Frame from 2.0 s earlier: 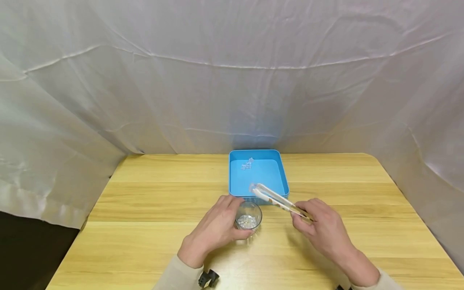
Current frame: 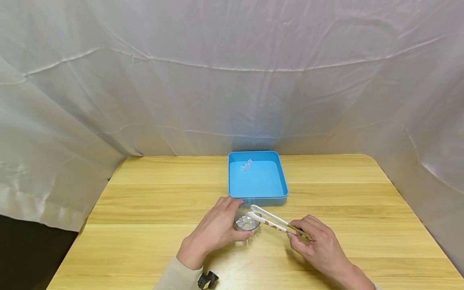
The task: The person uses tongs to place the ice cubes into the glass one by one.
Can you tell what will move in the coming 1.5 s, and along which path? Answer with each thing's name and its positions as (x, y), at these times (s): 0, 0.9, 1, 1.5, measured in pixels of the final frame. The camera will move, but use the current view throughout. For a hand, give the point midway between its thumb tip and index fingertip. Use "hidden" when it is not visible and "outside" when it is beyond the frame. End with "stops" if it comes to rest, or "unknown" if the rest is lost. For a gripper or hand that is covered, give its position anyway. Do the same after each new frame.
white tongs with gold handle: (276, 222) (273, 187) (272, 183) hidden
right hand: (290, 230) (288, 197) (286, 190) unknown

